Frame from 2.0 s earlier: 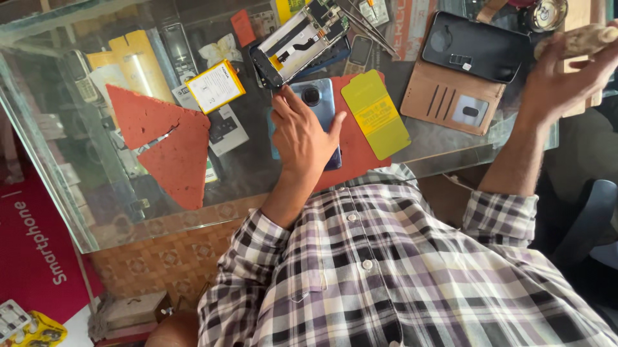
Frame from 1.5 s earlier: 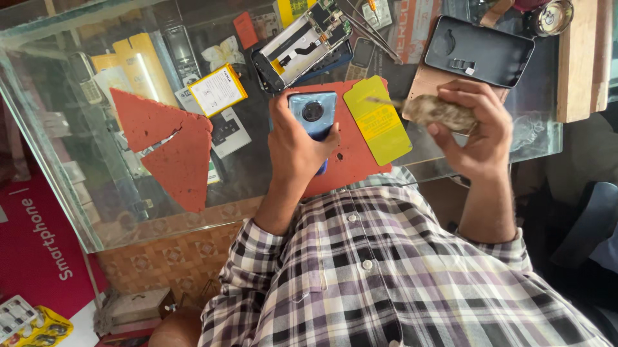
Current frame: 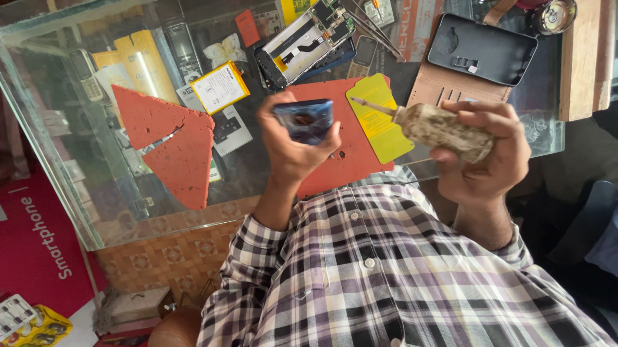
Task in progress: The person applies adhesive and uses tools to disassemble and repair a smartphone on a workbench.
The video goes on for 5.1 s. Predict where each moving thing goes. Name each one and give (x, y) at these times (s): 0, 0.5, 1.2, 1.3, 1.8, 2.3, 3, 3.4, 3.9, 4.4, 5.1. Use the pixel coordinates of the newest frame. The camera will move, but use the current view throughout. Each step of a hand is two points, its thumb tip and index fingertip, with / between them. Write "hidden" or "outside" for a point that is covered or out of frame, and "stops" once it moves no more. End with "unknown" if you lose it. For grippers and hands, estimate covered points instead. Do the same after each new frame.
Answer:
blue smartphone: (304, 120) (277, 148) (306, 113) (306, 114) (306, 114) (299, 115) (299, 116) (299, 114) (292, 115) (295, 114) (296, 126)
grimy squeeze bottle with nozzle: (442, 132) (457, 121) (408, 134) (408, 133) (402, 128) (386, 138) (376, 146) (374, 158) (527, 102) (581, 68) (558, 71)
left hand: (335, 126)/(279, 96) (241, 141)/(313, 90) (334, 111)/(279, 93) (335, 111)/(280, 92) (336, 114)/(279, 89) (297, 114)/(270, 82) (294, 113)/(268, 83) (286, 107)/(267, 81) (262, 102)/(248, 83) (265, 105)/(252, 85) (327, 128)/(264, 97)
right hand: (430, 149)/(468, 115) (463, 137)/(485, 102) (389, 153)/(430, 120) (391, 152)/(431, 120) (387, 148)/(426, 114) (375, 155)/(404, 125) (369, 162)/(391, 135) (369, 171)/(384, 146) (523, 120)/(550, 111) (558, 84)/(603, 68) (368, 132)/(391, 90)

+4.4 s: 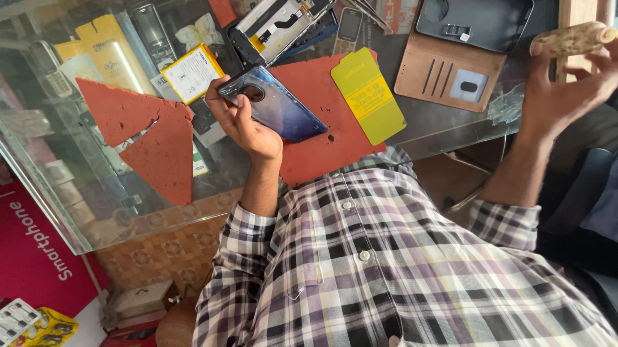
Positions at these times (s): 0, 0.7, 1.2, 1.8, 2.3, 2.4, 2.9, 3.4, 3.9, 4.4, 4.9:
blue smartphone: (275, 105) (274, 119) (284, 120) (304, 121) (299, 117) (300, 115) (304, 117) (301, 118) (303, 118) (306, 115) (307, 114)
grimy squeeze bottle with nozzle: (572, 40) (549, 47) stops
yellow and black plastic card: (368, 96) (353, 103) (349, 102) (408, 125) (522, 235) (553, 243) (522, 220) (480, 189) (387, 126) (383, 131) (347, 125)
left hand: (241, 97)/(225, 76) (308, 119)/(237, 89) (329, 117)/(262, 100) (341, 117)/(279, 99) (339, 110)/(270, 93) (340, 109)/(273, 91) (344, 111)/(273, 88) (343, 110)/(266, 93) (343, 115)/(275, 93) (345, 111)/(280, 95) (345, 115)/(284, 93)
right hand: (548, 57)/(594, 39) (353, 119)/(374, 74) (370, 105)/(364, 89) (351, 113)/(355, 109) (510, 322)/(491, 304) (535, 341)/(517, 324) (504, 341)/(496, 328) (439, 233)/(451, 220) (348, 106)/(356, 98) (349, 100)/(347, 96) (347, 117)/(340, 94)

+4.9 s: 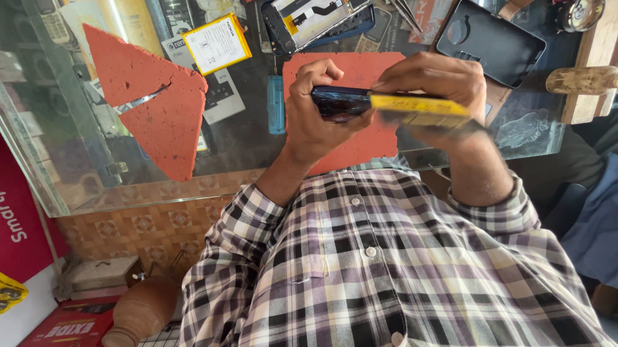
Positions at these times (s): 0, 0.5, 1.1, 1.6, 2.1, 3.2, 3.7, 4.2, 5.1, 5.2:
blue smartphone: (342, 102) (342, 99) (342, 105) (332, 107) (319, 102) (320, 102) (316, 99) (310, 98) (308, 95) (305, 91)
yellow and black plastic card: (423, 109) (447, 119) (425, 100) (451, 95) (415, 111) (378, 99) (375, 116) (374, 113) (369, 107) (367, 110)
left hand: (377, 110)/(325, 76) (376, 104)/(325, 72) (375, 110)/(325, 79) (362, 109)/(346, 108) (348, 104)/(330, 86) (334, 85)/(312, 75) (317, 66)/(293, 66) (309, 58)/(285, 62) (303, 48)/(278, 56) (301, 45)/(274, 55)
right hand: (385, 110)/(385, 86) (383, 99)/(386, 89) (381, 99)/(388, 94) (363, 108)/(368, 102) (346, 102)/(349, 91) (342, 100)/(343, 92) (336, 113)/(337, 100) (337, 112)/(334, 105) (342, 123)/(345, 112) (345, 124)/(344, 113)

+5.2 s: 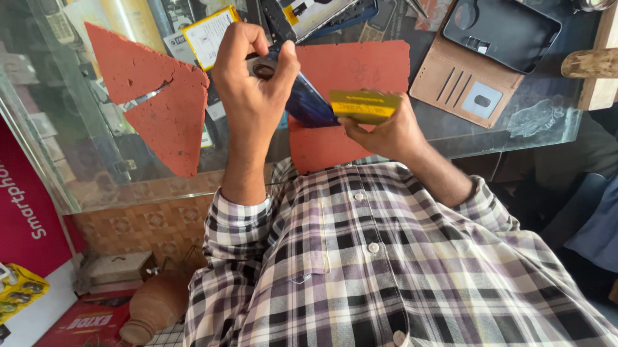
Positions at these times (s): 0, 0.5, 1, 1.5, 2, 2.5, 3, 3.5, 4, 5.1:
blue smartphone: (297, 90) (289, 94) (300, 88) (306, 90) (310, 93) (309, 81) (304, 80) (302, 83) (301, 80) (347, 80)
yellow and black plastic card: (364, 106) (378, 112) (364, 132) (366, 135) (357, 159) (406, 102) (395, 99) (396, 96) (383, 104) (362, 110)
left hand: (291, 43)/(264, 54) (268, 51)/(244, 67) (281, 70)/(263, 80) (289, 74)/(269, 87) (296, 72)/(276, 87) (270, 60)/(252, 67) (263, 66)/(247, 71) (260, 72)/(245, 73) (260, 73)/(243, 73) (379, 101)/(346, 60)
right hand: (343, 122)/(341, 111) (350, 119)/(349, 112) (349, 113)/(354, 92) (337, 118)/(342, 95) (333, 123)/(331, 105) (374, 87)/(376, 84) (360, 96)/(368, 93) (356, 104)/(367, 100) (356, 101)/(364, 100) (361, 108)/(367, 78)

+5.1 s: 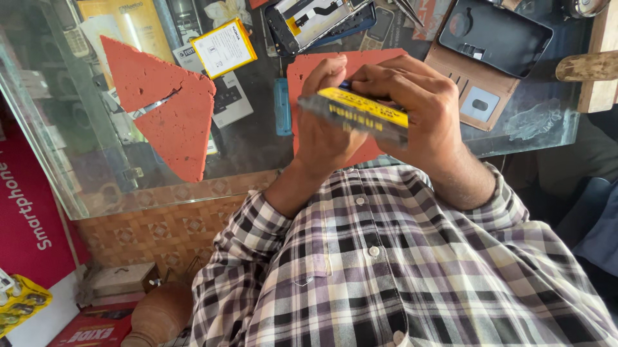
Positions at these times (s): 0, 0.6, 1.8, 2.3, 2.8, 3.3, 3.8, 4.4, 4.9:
blue smartphone: (344, 85) (336, 84) (331, 80) (337, 83) (338, 82) (330, 79) (332, 80) (337, 95) (346, 99)
yellow and black plastic card: (357, 113) (348, 119) (367, 127) (407, 126) (412, 108) (392, 95) (421, 112) (446, 121) (403, 147)
left hand: (376, 105)/(342, 65) (368, 104)/(318, 76) (348, 94)/(337, 87) (368, 103)/(349, 93) (362, 97)/(348, 93) (361, 99)/(341, 87) (347, 106)/(337, 98) (349, 122)/(341, 109) (353, 122)/(350, 117)
right hand: (357, 111)/(361, 81) (370, 108)/(361, 82) (363, 122)/(360, 88) (373, 120)/(369, 85) (380, 124)/(371, 84) (364, 100)/(373, 90) (359, 102)/(370, 98) (372, 105)/(381, 106) (378, 132)/(375, 108)

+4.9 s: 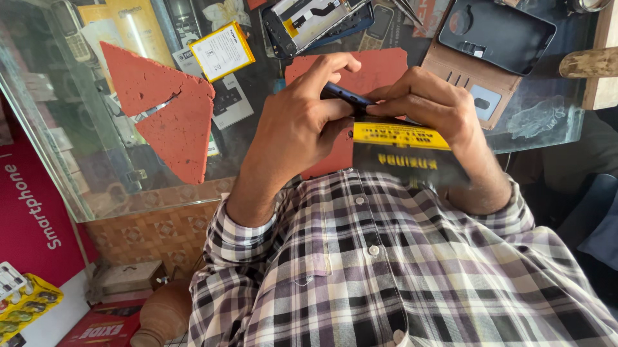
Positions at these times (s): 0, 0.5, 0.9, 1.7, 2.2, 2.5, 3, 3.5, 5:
blue smartphone: (346, 97) (360, 104) (332, 88) (342, 97) (340, 96) (346, 93) (344, 93) (338, 93) (302, 80)
yellow and black plastic card: (404, 147) (395, 138) (394, 90) (393, 142) (440, 41) (410, 85) (406, 93) (403, 101) (398, 92)
left hand: (352, 121)/(350, 116) (362, 124)/(358, 121) (345, 112)/(340, 104) (361, 121)/(341, 114) (356, 118)/(345, 112) (362, 114)/(341, 113) (361, 114)/(353, 105) (356, 108)/(343, 103) (327, 113)/(304, 81)
right hand: (378, 131)/(375, 106) (383, 149)/(391, 122) (407, 132)/(411, 113) (363, 133)/(377, 112) (417, 82)/(411, 71) (385, 93)/(392, 77) (362, 105)/(369, 100) (471, 57)/(477, 53) (399, 86)/(417, 84)

